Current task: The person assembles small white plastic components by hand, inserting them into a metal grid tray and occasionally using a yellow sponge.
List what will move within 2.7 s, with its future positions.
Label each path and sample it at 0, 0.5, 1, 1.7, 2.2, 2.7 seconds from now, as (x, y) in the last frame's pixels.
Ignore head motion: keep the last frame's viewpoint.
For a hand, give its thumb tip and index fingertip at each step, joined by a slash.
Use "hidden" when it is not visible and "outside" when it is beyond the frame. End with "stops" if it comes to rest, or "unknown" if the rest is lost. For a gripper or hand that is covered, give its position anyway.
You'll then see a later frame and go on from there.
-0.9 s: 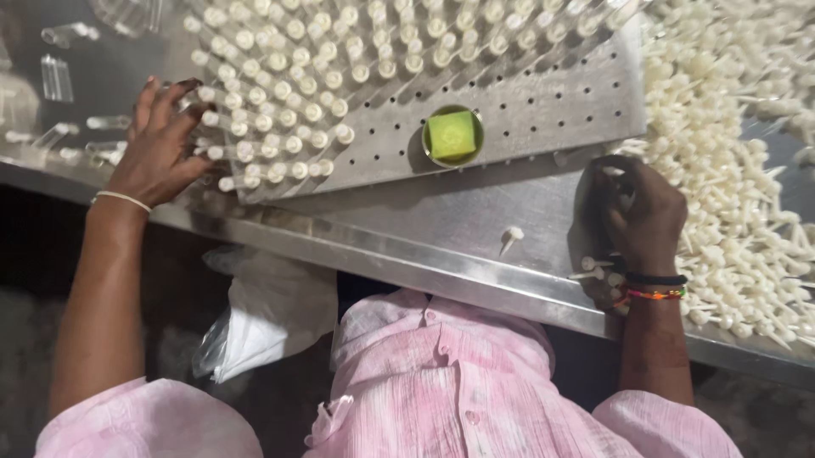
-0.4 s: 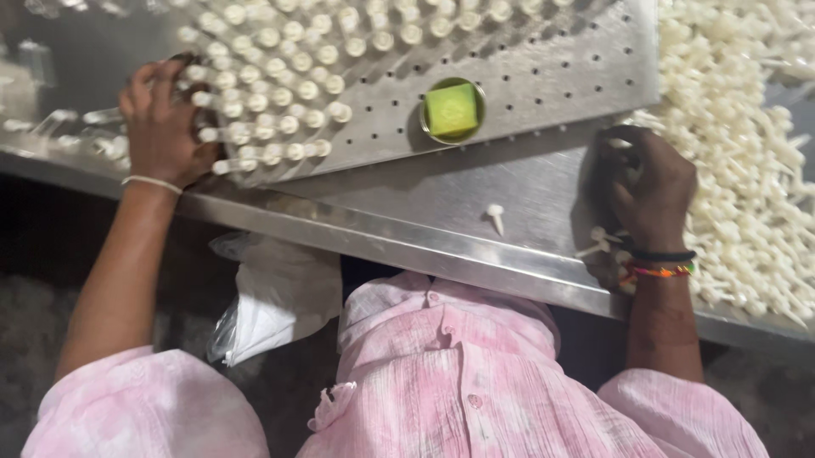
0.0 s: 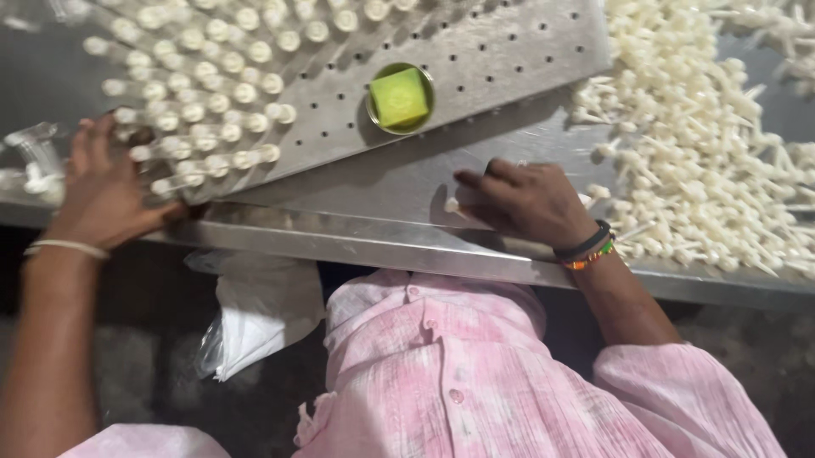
small white plastic pin: (453, 206) (442, 214) (461, 213) (455, 236) (451, 255) hidden
bunch of clear plastic tubes: hidden (123, 105) (79, 150) (543, 224) (524, 237) hidden
left hand: (184, 204)/(141, 144) (146, 134)/(114, 86) (72, 127)/(38, 108) (533, 239)/(572, 217) (455, 207)/(482, 209) (540, 208)/(533, 190)
right hand: (474, 203)/(469, 173) (456, 220)/(448, 201) (473, 213)/(468, 195) (609, 183)/(619, 189) (483, 242)/(491, 188) (406, 169)/(402, 114)

